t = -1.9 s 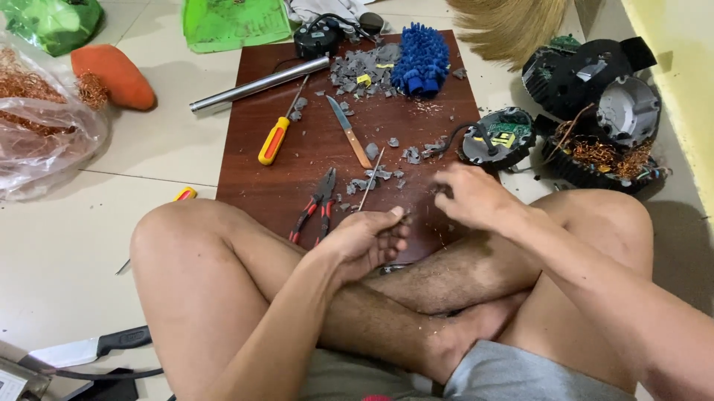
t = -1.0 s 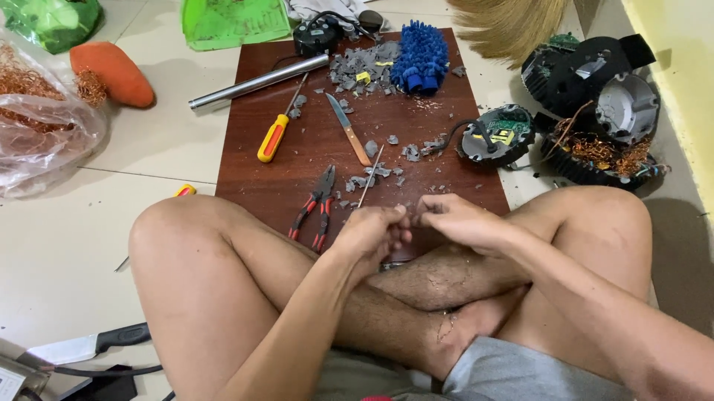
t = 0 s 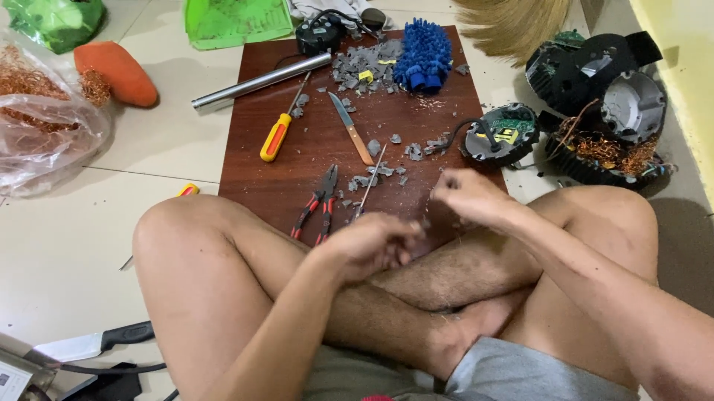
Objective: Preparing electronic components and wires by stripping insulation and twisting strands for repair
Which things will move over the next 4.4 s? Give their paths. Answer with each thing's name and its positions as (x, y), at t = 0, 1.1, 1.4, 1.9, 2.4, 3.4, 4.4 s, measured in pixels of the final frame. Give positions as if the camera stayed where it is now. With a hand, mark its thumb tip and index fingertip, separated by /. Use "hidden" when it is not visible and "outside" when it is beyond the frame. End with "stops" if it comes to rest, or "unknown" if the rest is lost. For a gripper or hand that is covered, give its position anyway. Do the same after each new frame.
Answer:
small gray coil with copper wire: (423, 227) (415, 221) (403, 204) (407, 185) (398, 177) (409, 200) (389, 202)
left hand: (412, 219)/(409, 233) (407, 223)/(409, 234) (396, 203)/(402, 211) (405, 191)/(410, 199) (389, 176)/(393, 182) (401, 201)/(404, 209) (388, 209)/(393, 219)
right hand: (436, 199)/(434, 198) (416, 208)/(422, 212) (423, 225)/(418, 228) (425, 213)/(433, 211) (438, 216)/(425, 207) (426, 224)/(419, 232) (434, 238)/(422, 240)

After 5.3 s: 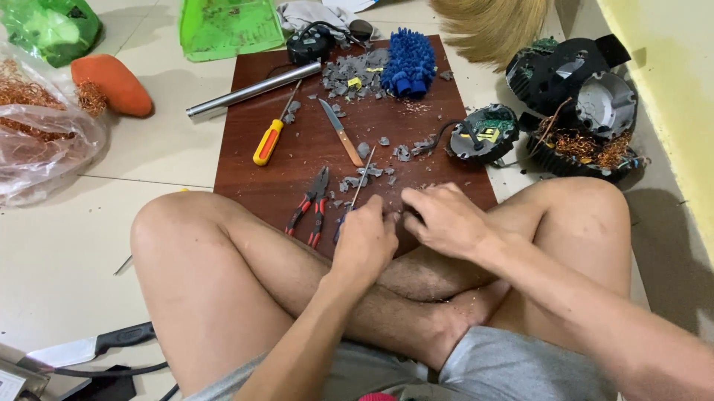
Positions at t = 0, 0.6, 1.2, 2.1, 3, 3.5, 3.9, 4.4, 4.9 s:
small gray coil with copper wire: (395, 214) (410, 214) (412, 220) (378, 205) (391, 203) (392, 205) (407, 229) (397, 207) (391, 204)
left hand: (394, 217)/(386, 220) (403, 219)/(405, 225) (404, 220)/(404, 229) (374, 208)/(379, 219) (388, 210)/(390, 217) (387, 207)/(391, 217) (400, 234)/(401, 239) (391, 208)/(391, 216) (387, 207)/(391, 218)
right hand: (411, 218)/(407, 211) (414, 196)/(418, 205) (418, 198)/(413, 201) (424, 229)/(412, 220) (407, 209)/(408, 220) (411, 213)/(406, 215) (419, 194)/(424, 195) (400, 211)/(393, 208) (413, 220)/(403, 227)

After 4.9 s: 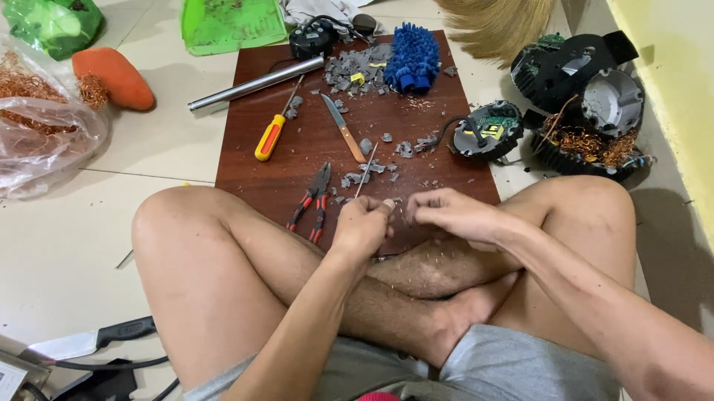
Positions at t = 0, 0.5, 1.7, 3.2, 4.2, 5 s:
small gray coil with copper wire: (395, 202) (407, 220) (421, 232) (380, 195) (397, 210) (391, 205)
left hand: (391, 204)/(394, 216) (402, 224)/(403, 232) (409, 234)/(408, 244) (377, 193)/(382, 201) (390, 209)/(392, 219) (385, 205)/(393, 219)
right hand: (417, 218)/(408, 224) (422, 195)/(418, 197) (444, 180)/(441, 180) (437, 171)/(429, 175) (408, 224)/(404, 229) (411, 238)/(404, 243)

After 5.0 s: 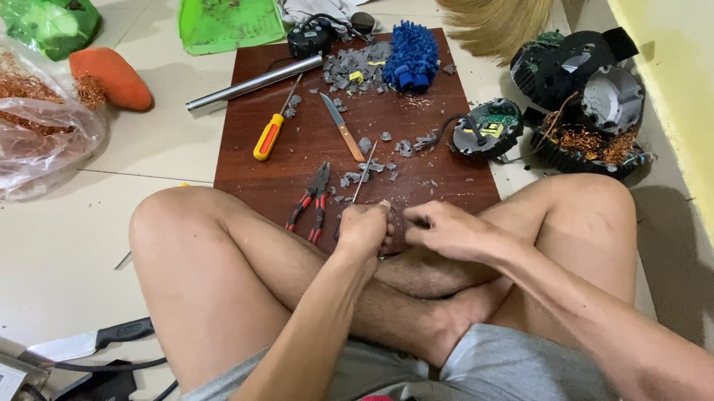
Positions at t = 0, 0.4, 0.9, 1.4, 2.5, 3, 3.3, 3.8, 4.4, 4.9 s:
small gray coil with copper wire: (389, 204) (396, 204) (405, 208) (399, 212) (387, 209) (396, 229) (376, 207) (382, 212) (393, 215) (394, 222)
left hand: (384, 204)/(392, 218) (384, 200)/(392, 203) (402, 212)/(399, 203) (389, 211)/(392, 210) (381, 212)/(388, 215) (391, 230)/(394, 232) (369, 207)/(372, 211) (371, 212)/(375, 210) (385, 216)/(388, 211) (389, 224)/(395, 217)
right hand: (410, 237)/(403, 242) (402, 208)/(401, 222) (402, 217)/(401, 221) (401, 218)/(404, 220) (411, 233)/(405, 229) (415, 209)/(416, 207) (410, 239)/(401, 235) (429, 188)/(439, 183) (395, 213)/(386, 206) (395, 222)/(392, 214)

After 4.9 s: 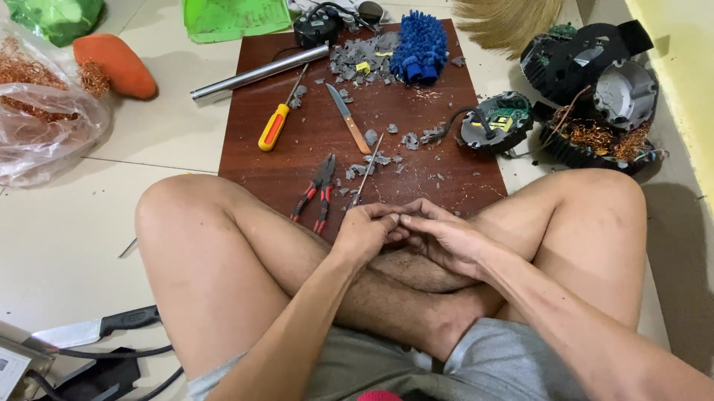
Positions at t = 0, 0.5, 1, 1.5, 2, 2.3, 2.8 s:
right hand: (400, 218)/(396, 209) (403, 213)/(399, 218) (413, 216)/(400, 216) (404, 223)/(400, 214) (408, 217)/(405, 217) (406, 214)/(402, 214) (416, 184)/(419, 182)

